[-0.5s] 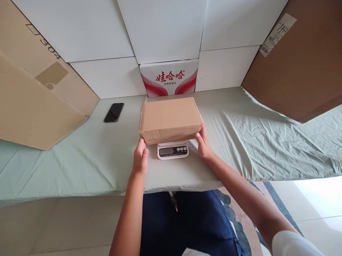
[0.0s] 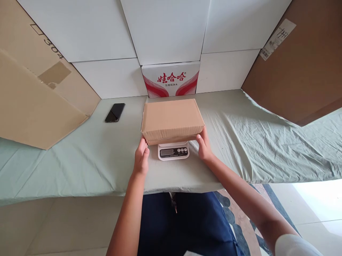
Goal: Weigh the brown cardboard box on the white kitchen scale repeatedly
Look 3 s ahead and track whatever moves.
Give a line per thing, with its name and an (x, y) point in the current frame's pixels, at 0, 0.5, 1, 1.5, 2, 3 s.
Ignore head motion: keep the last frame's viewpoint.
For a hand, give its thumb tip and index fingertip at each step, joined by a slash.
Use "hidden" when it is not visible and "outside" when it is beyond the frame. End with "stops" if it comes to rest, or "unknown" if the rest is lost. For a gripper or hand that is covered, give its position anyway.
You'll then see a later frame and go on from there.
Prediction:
small brown cardboard box: (173, 121) (170, 106) (170, 105) (171, 104) (172, 103) (171, 122)
left hand: (147, 149)/(148, 133) (150, 115)/(153, 111) (148, 115)/(152, 111) (151, 115)/(154, 111) (149, 115)/(152, 109) (141, 148)/(146, 134)
right hand: (198, 136)/(200, 117) (190, 109)/(193, 96) (190, 109)/(195, 99) (186, 112)/(187, 101) (187, 112)/(191, 99) (192, 139)/(193, 123)

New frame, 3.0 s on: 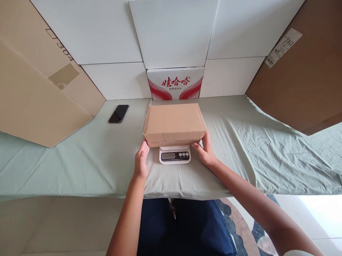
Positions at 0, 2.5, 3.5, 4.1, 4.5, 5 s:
small brown cardboard box: (174, 124) (174, 109) (171, 118) (173, 126) stops
left hand: (143, 149)/(148, 136) (147, 116)/(152, 112) (138, 147)/(143, 129) (141, 152)/(144, 136) (141, 152)/(144, 135) (141, 148)/(142, 132)

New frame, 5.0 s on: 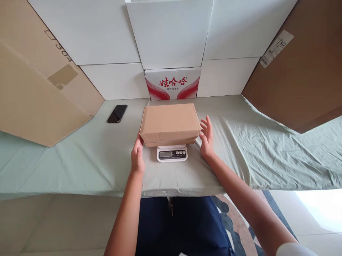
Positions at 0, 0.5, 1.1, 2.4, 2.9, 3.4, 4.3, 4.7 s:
small brown cardboard box: (170, 124) (170, 124) (170, 124) (169, 125) (171, 103) (172, 109) stops
left hand: (138, 147)/(140, 131) (140, 146)/(144, 133) (142, 145)/(146, 134) (141, 145)/(145, 133) (144, 121)/(148, 114) unknown
right hand: (200, 132)/(207, 117) (200, 130)/(203, 116) (205, 126)/(205, 117) (203, 124)/(200, 116) (193, 115)/(199, 98) (188, 112)/(193, 102) stops

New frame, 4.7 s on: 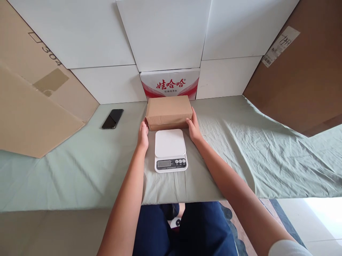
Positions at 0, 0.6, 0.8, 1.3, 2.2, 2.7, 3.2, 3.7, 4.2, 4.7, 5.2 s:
small brown cardboard box: (169, 112) (169, 112) (168, 113) (169, 113) (169, 131) (169, 132) (170, 132) (169, 132) (169, 127) (166, 110) (167, 113)
left hand: (142, 121)/(147, 116) (143, 122)/(149, 116) (145, 122)/(151, 117) (145, 123)/(151, 119) (135, 162)/(143, 143) (130, 161)/(130, 142) (136, 159)/(144, 142) (136, 160)/(142, 141) (134, 152)/(140, 135) (141, 122)/(148, 116) (137, 120)/(146, 116)
right hand: (186, 118)/(190, 107) (185, 118)/(187, 107) (185, 119)/(187, 107) (184, 120)/(188, 106) (190, 150)/(199, 127) (199, 143)/(208, 123) (196, 149)/(199, 128) (197, 148)/(201, 127) (195, 143)/(202, 120) (184, 120)/(190, 105) (186, 119)/(190, 108)

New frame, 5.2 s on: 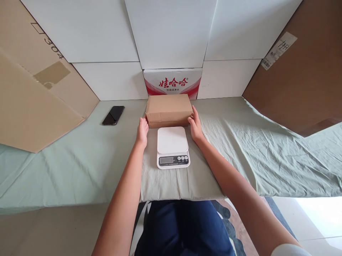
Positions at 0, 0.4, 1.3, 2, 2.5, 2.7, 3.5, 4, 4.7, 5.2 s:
small brown cardboard box: (169, 111) (170, 111) (174, 128) (173, 128) (174, 124) (173, 104) (171, 111) (172, 110) (171, 106) (174, 127)
left hand: (140, 116)/(148, 113) (143, 116)/(151, 113) (140, 159)/(146, 140) (141, 156)/(146, 139) (140, 150)/(145, 133) (141, 119)/(151, 111) (143, 117)/(150, 113) (145, 118)/(153, 114) (141, 129)/(146, 116) (139, 158)/(145, 139)
right hand: (189, 117)/(192, 106) (189, 117)/(192, 106) (198, 150)/(203, 128) (197, 148)/(204, 127) (198, 144)/(206, 122) (193, 117)/(200, 102) (191, 116)/(198, 105) (188, 119)/(189, 107) (190, 127)/(195, 109) (196, 147)/(200, 128)

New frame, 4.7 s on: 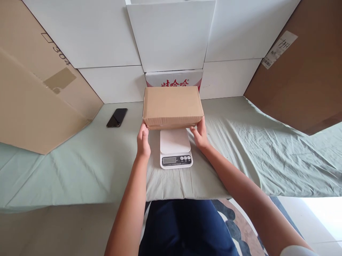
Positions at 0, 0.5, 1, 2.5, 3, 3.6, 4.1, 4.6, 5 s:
small brown cardboard box: (173, 107) (176, 127) (175, 129) (175, 129) (173, 103) (173, 111) (173, 111) (171, 107) (175, 124)
left hand: (144, 130)/(149, 117) (143, 158)/(148, 139) (144, 156)/(148, 139) (136, 156)/(142, 137) (143, 120)/(151, 111) (133, 119)/(139, 113) (140, 117)/(148, 113) (141, 118)/(153, 112) (139, 155)/(152, 136)
right hand: (192, 127)/(197, 109) (198, 146)/(202, 128) (198, 145)/(203, 127) (213, 137)/(215, 122) (193, 118)/(200, 99) (214, 110)/(220, 100) (197, 115)/(199, 105) (189, 120)/(192, 102) (197, 148)/(203, 124)

